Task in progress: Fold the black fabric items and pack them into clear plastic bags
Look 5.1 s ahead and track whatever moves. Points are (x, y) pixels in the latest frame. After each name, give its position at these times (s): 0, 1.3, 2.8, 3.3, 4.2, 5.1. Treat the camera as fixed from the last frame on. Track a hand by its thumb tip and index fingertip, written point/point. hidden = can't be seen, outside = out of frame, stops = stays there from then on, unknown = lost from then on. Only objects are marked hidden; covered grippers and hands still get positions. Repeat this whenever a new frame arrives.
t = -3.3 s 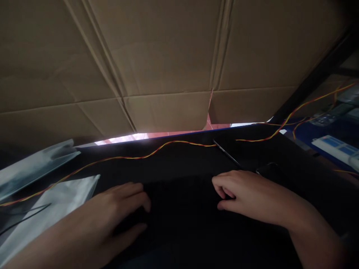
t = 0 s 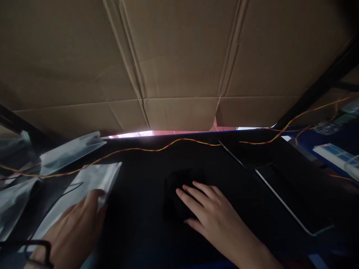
black fabric item: (182, 197) (169, 191) (169, 196) (169, 202) (141, 227) (155, 209)
frosted plastic zip bag with barcode label: (80, 205) (136, 198) (137, 202) (144, 205) (146, 216) (168, 192)
left hand: (104, 202)/(105, 198) (145, 208)/(152, 181) (149, 210)/(152, 184) (152, 227)/(161, 194) (158, 199)/(169, 183) (166, 194)/(179, 167)
right hand: (187, 218)/(176, 190) (157, 215)/(156, 211) (167, 208)/(162, 206) (153, 224)/(149, 200) (143, 232)/(133, 220) (155, 212)/(153, 202)

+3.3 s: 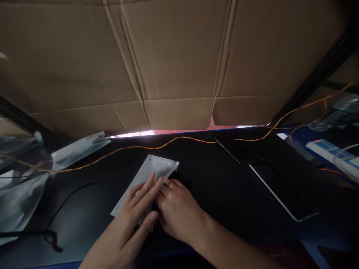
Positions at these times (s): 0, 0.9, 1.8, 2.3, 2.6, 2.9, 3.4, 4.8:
black fabric item: (167, 193) (141, 215) (149, 204) (150, 197) (149, 196) (149, 187) (148, 199) (142, 199)
frosted plastic zip bag with barcode label: (145, 189) (145, 201) (160, 186) (157, 179) (158, 177) (150, 177) (148, 193) (143, 191)
left hand: (152, 212)/(159, 183) (158, 188)/(167, 175) (165, 185)/(176, 161) (165, 173)/(175, 154) (166, 172)/(178, 155) (161, 168)/(170, 150) (161, 165)/(171, 160) (152, 149)/(150, 155)
right hand: (153, 210)/(149, 190) (144, 217)/(135, 207) (155, 200)/(153, 193) (159, 190)/(159, 181) (158, 186)/(160, 177) (168, 171)/(165, 170) (176, 156)/(172, 159) (154, 191)/(163, 184)

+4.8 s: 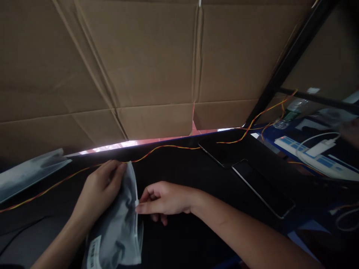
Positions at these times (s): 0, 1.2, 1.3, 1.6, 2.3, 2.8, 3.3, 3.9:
black fabric item: (117, 232) (115, 221) stops
right hand: (129, 222)/(142, 209) (223, 206)/(219, 206) (244, 193)/(250, 184) (248, 183)/(259, 176) (272, 186)/(267, 178) (270, 185)/(267, 174) (274, 185)/(268, 175) (273, 186)/(267, 175)

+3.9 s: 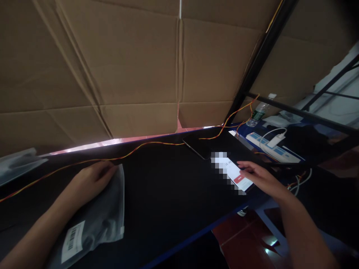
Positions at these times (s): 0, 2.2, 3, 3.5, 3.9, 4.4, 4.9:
black fabric item: (98, 217) (109, 223) (126, 212) (154, 176) (153, 177) (153, 172) (154, 186)
frosted plastic zip bag with barcode label: (94, 217) (105, 222) (121, 208) (94, 203) (53, 194) stops
right hand: (240, 171)/(237, 163) (139, 186)/(138, 188) (129, 212)/(130, 196) (165, 163)/(161, 152) (145, 182)/(147, 170) (169, 157)/(166, 144) (179, 153)/(173, 147)

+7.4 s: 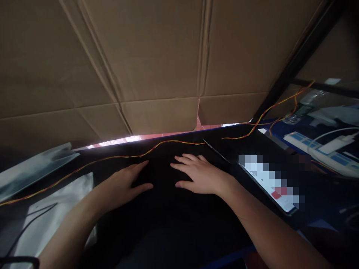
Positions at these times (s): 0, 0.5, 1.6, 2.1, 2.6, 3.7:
black fabric item: (163, 200) (161, 202) (161, 201) (166, 205) (171, 205) (178, 194)
left hand: (152, 182)/(151, 162) (151, 171)/(154, 160) (137, 166)/(146, 155) (134, 210)/(141, 198) (112, 232)/(131, 202) (168, 176)/(170, 178)
right hand: (174, 183)/(170, 165) (170, 175)/(165, 161) (182, 156)/(174, 149) (199, 190)/(190, 180) (213, 188)/(207, 184) (190, 186)/(181, 169)

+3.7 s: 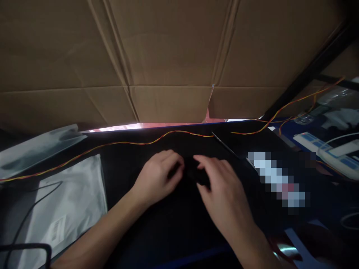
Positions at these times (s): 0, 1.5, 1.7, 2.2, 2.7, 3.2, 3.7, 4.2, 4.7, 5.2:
black fabric item: (190, 183) (170, 182) (162, 189) (168, 179) (179, 175) (180, 174) (181, 173) (182, 175) (175, 169) (161, 206)
frosted plastic zip bag with barcode label: (68, 205) (68, 205) (68, 205) (68, 205) (81, 204) (148, 186) (144, 189) (145, 193) (157, 199) (165, 196)
left hand: (180, 165)/(182, 167) (158, 141)/(161, 149) (159, 143)/(163, 151) (155, 145)/(154, 152) (107, 176)/(112, 175) (158, 163)/(157, 161) (132, 138)/(135, 159) (153, 161)/(149, 173) (159, 158)/(157, 173) (181, 188)/(172, 195)
right hand: (202, 177)/(194, 159) (149, 204)/(146, 193) (159, 198)/(148, 192) (151, 210)/(151, 198) (165, 173)/(170, 177) (162, 180)/(158, 168) (167, 176)/(168, 176) (183, 194)/(172, 170) (179, 176)/(170, 164) (164, 206)/(157, 196)

